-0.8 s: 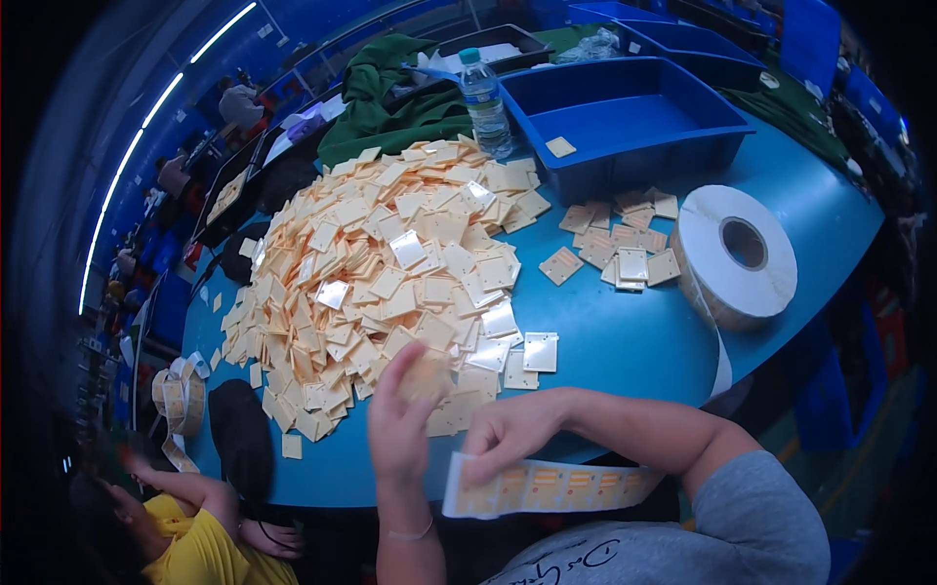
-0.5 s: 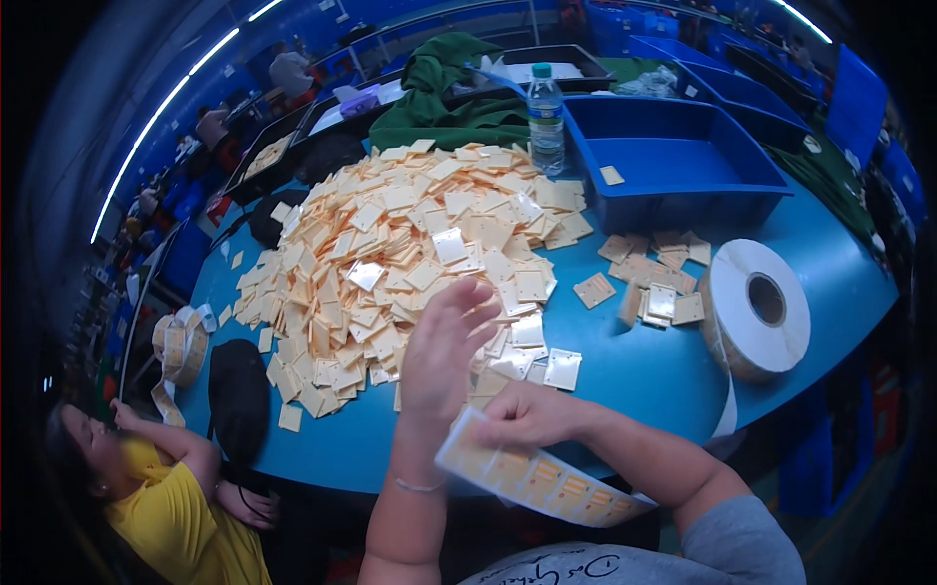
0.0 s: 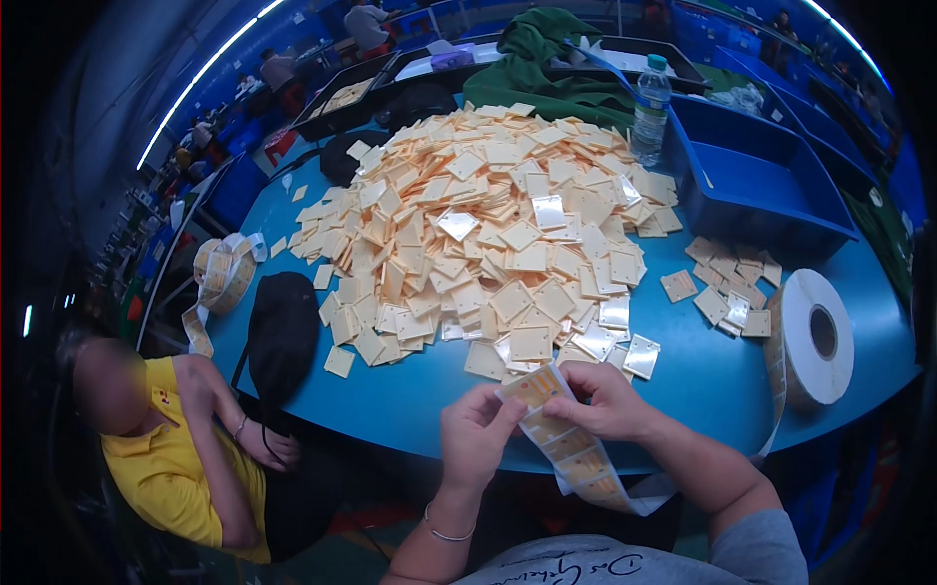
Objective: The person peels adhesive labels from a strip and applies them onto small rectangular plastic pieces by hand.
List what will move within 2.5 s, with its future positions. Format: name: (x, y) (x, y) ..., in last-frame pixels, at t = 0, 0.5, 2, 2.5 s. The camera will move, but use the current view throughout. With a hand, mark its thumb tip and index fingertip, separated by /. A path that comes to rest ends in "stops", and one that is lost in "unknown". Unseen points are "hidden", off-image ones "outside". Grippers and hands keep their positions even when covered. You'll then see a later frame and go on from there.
strip of adhesive labels: (572, 446) (567, 445) (573, 457) (593, 448)
left hand: (522, 399)/(521, 394) (525, 393)/(527, 390) (531, 394)/(529, 394) (360, 368)/(335, 355)
right hand: (549, 407)/(545, 397) (549, 397)/(547, 393) (546, 395)/(548, 402) (559, 381)/(559, 397)

